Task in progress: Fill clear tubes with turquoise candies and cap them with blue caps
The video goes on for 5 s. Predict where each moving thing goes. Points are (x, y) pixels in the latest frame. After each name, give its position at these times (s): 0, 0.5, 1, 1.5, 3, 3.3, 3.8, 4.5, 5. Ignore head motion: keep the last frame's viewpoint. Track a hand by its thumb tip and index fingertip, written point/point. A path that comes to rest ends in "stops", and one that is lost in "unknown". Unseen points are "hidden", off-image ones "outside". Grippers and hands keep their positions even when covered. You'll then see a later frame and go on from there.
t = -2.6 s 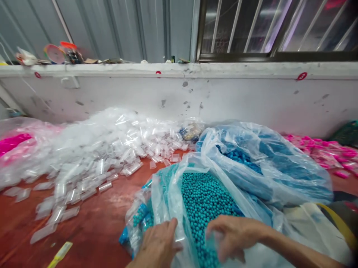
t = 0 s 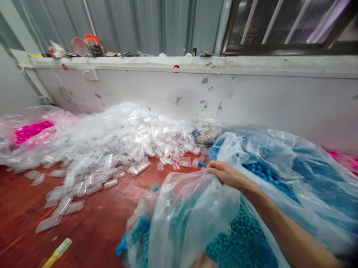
plastic bag of turquoise candies: (207, 223) (231, 252) (231, 252) (231, 252) (231, 252) (231, 252) (231, 252) outside outside
clear plastic tube: hidden (196, 222) (195, 220) (194, 217) (201, 201) hidden hidden hidden hidden
left hand: (214, 265)/(211, 255) (204, 226)/(196, 212) (194, 213)/(191, 201) (207, 216)/(202, 202) unknown
right hand: (206, 169)/(208, 175) (214, 205)/(210, 211) (209, 200)/(208, 203) (203, 207)/(196, 203) (202, 200)/(197, 195) (200, 200)/(195, 195) outside/(227, 258) outside outside

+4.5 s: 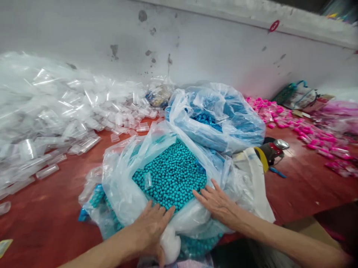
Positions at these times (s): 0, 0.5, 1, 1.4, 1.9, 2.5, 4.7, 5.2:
plastic bag of turquoise candies: (168, 186) (170, 189) (174, 190) (170, 191) (171, 176) (169, 191) (146, 177) (146, 177)
left hand: (163, 266)/(174, 210) (157, 251)/(167, 214) (165, 223)/(165, 211) (163, 198)/(165, 192) (164, 184)/(170, 176) (130, 196)/(132, 202) (128, 161)/(133, 156) (85, 192)/(104, 179)
right hand: (208, 206)/(195, 196) (211, 207)/(201, 195) (216, 171)/(214, 174) (225, 213)/(215, 193) (222, 169)/(222, 174) (225, 194)/(226, 199) (137, 147)/(134, 150) unknown

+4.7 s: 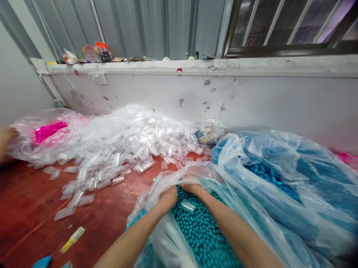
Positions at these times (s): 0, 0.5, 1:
plastic bag of turquoise candies: (196, 223) (196, 223) (184, 232)
left hand: (174, 193)/(177, 189) (148, 218)/(162, 210) (126, 252)/(128, 235)

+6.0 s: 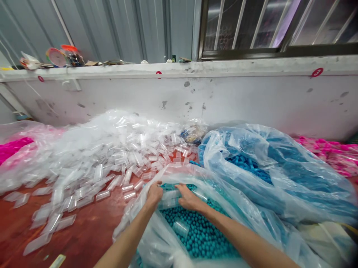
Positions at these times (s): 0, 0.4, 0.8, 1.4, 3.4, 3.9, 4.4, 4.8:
handful of clear tubes: (171, 197) (172, 191) (177, 195) (171, 196) (179, 194) (175, 188) (176, 188) (176, 193)
left hand: (162, 189)/(162, 183) (174, 196)/(172, 184) (165, 196)/(167, 191) (168, 200)/(172, 195) (167, 198)/(169, 197) (167, 203)/(170, 199) (172, 200)/(172, 200) (167, 201)/(167, 196)
right hand: (180, 200)/(173, 188) (175, 190)/(172, 193) (188, 190)/(189, 192) (177, 198)/(175, 199) (188, 199)/(187, 198) (175, 202)/(173, 203) (180, 200)/(178, 201) (188, 203)/(185, 196)

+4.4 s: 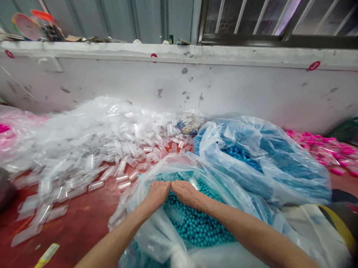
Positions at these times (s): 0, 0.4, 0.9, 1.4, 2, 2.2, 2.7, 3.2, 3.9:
plastic bag of turquoise candies: (190, 216) (190, 216) (190, 216) (190, 216) (190, 216) (190, 216) (190, 216) (178, 222) (182, 219)
handful of clear tubes: (172, 177) (172, 182) (177, 183) stops
left hand: (168, 188)/(168, 189) (163, 189)/(163, 184) (157, 191)/(163, 185) (170, 188)/(177, 179) (176, 194)/(179, 184) (177, 200)/(180, 188) (168, 180)/(168, 169) (112, 224)/(113, 213) (122, 216)/(126, 211)
right hand: (176, 188)/(174, 189) (184, 191)/(181, 184) (180, 201)/(179, 202) (196, 186)/(190, 181) (179, 198)/(177, 193) (184, 199)/(183, 195) (175, 190)/(172, 180) (154, 207)/(155, 207) (135, 222)/(135, 219)

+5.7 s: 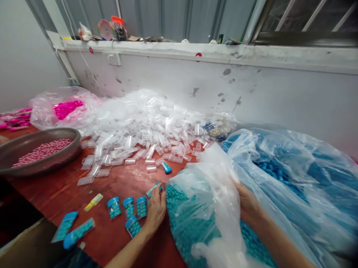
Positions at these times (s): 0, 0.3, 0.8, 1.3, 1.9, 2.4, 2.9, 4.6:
plastic bag of turquoise candies: (213, 216) (227, 212) (210, 211) (209, 213) (203, 213) (203, 200) (194, 186) (194, 186)
left hand: (165, 192)/(165, 185) (185, 186)/(187, 182) (164, 196)/(170, 206) (192, 194)/(195, 192) (190, 220)/(192, 216) (179, 180)/(182, 175) (154, 170)/(154, 157) unknown

